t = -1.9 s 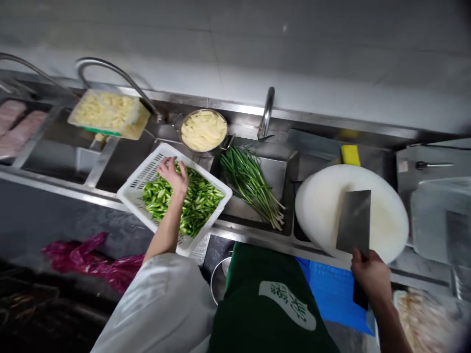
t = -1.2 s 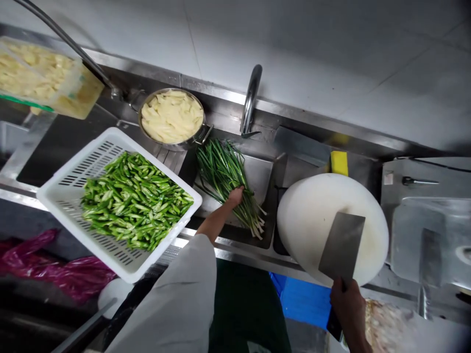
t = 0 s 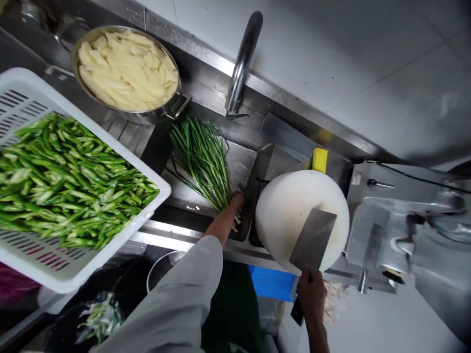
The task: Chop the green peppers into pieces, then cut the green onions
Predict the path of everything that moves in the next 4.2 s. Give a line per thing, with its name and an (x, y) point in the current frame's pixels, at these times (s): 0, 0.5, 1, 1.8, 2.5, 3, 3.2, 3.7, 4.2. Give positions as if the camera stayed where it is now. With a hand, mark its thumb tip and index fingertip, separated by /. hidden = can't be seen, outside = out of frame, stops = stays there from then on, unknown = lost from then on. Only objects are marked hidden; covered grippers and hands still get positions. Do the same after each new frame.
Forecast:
steel cleaver with black handle: (313, 245) (314, 244) (313, 243) (340, 247) (335, 261) (331, 250) (328, 248) (330, 250) (326, 237)
long green pepper: hidden hidden hidden (325, 233) (321, 227) (316, 223) stops
right hand: (306, 268)/(304, 273) (306, 267)/(304, 273) (306, 267)/(303, 267) (342, 269)/(338, 264) (353, 299)/(342, 282) (346, 289)/(337, 274) (339, 284)/(333, 270) (344, 288)/(335, 269) (332, 274)/(328, 255)

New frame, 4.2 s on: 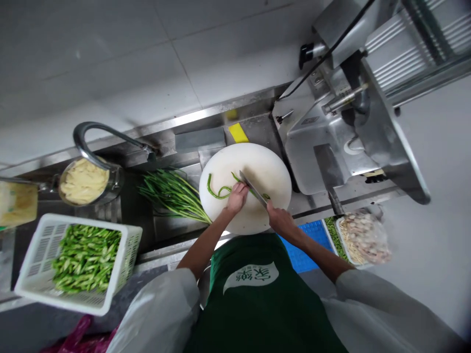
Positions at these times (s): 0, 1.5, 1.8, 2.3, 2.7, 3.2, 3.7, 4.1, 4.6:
steel cleaver with black handle: (255, 190) (253, 191) (252, 196) (249, 193) (254, 200) (250, 197) (255, 213) (261, 201) (250, 198)
long green pepper: (240, 182) (239, 191) (238, 190) (235, 191) (237, 193) (237, 194) hidden hidden hidden
curled green pepper: (224, 190) (224, 190) (224, 190) (224, 190) (224, 190) (224, 190) (224, 190) (229, 192) (236, 193)
left hand: (243, 189)/(247, 189) (244, 195)/(247, 194) (243, 194)/(247, 193) (239, 194)/(242, 191) (241, 197)/(243, 195) (240, 197)/(244, 196) (209, 187)/(208, 184) (232, 190)/(233, 194) (240, 195)/(242, 195)
right hand: (272, 216)/(267, 202) (273, 213)/(268, 203) (276, 217)/(270, 207) (266, 210)/(265, 204) (278, 219)/(272, 210) (270, 217)/(267, 208) (279, 228)/(277, 225) (278, 219)/(278, 217) (273, 218)/(269, 210)

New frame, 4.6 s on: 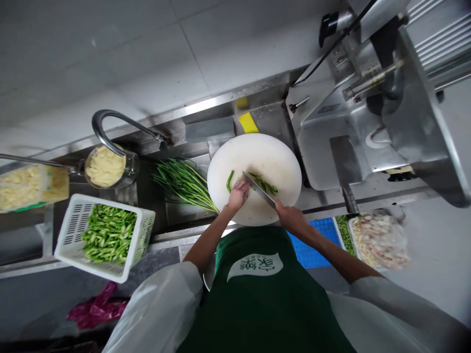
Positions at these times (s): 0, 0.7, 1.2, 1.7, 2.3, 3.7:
steel cleaver with black handle: (260, 190) (261, 201) (257, 199) (248, 194) (242, 189) (228, 196)
curved green pepper: (229, 181) (222, 199) (229, 202) (229, 203) (207, 213) (211, 210)
left hand: (250, 186)/(251, 187) (225, 196)/(224, 196) (237, 196)/(240, 199) (236, 198)/(243, 196) (216, 203)/(218, 204) (231, 204)/(239, 200)
right hand: (282, 212)/(278, 204) (278, 217)/(280, 216) (279, 218)/(276, 211) (272, 212)/(267, 205) (264, 210)/(261, 201) (257, 209)/(249, 200)

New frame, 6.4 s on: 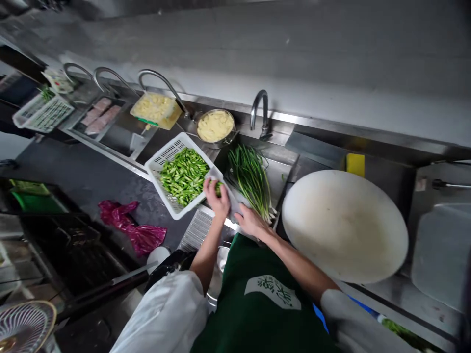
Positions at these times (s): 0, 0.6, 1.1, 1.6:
steel cleaver with black handle: (224, 197) (317, 212) (330, 219) (323, 216)
handful of sliced green pepper: (218, 188) (182, 171) hidden hidden
left hand: (220, 186)/(217, 179) (191, 163)/(180, 157) (221, 169)/(225, 168) (262, 198)/(263, 198)
right hand: (237, 214)/(238, 213) (311, 231)/(316, 227) (316, 233)/(328, 245) (309, 236)/(313, 244)

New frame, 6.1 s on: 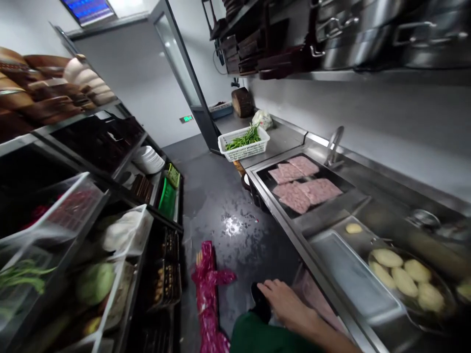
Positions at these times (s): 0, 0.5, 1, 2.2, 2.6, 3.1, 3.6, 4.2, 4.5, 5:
bunch of long green peppers: (251, 134) (251, 134) (249, 130) (247, 123) (247, 114) (244, 116) (233, 117) (229, 118) (229, 118) (234, 125)
small dark green pepper: hidden hidden hidden hidden hidden hidden hidden (244, 129) (235, 120) (200, 169)
left hand: (217, 317)/(214, 312) (215, 193)/(218, 196) (201, 157)/(202, 163) (235, 122)/(242, 121) (237, 116)/(243, 114) (235, 114)/(240, 115) (229, 113)/(232, 115) (226, 113)/(229, 114) (226, 113)/(229, 114) (226, 121)/(231, 123)
right hand: (268, 297)/(257, 289) (235, 191)/(236, 190) (242, 130)/(249, 132) (241, 116)/(248, 117) (237, 104)/(244, 104) (236, 111)/(242, 111) (241, 142)/(244, 142) (241, 129)/(243, 131) (234, 116)/(238, 121) (196, 165)/(195, 174)

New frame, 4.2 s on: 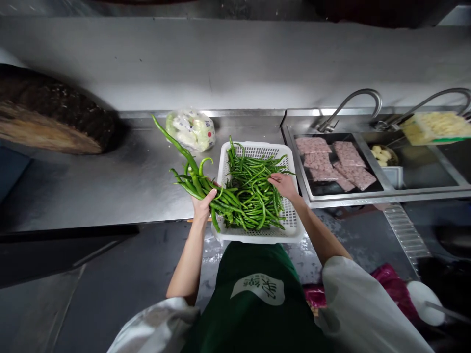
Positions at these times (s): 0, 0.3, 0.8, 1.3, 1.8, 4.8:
bunch of long green peppers: (205, 189) (223, 187) (415, 206) outside outside outside
small dark green pepper: (282, 174) (310, 178) outside outside outside hidden
left hand: (217, 190)/(210, 182) (226, 188)/(219, 182) (372, 205)/(363, 195) outside outside outside
right hand: (268, 179)/(269, 178) (321, 175)/(319, 176) outside outside outside unknown

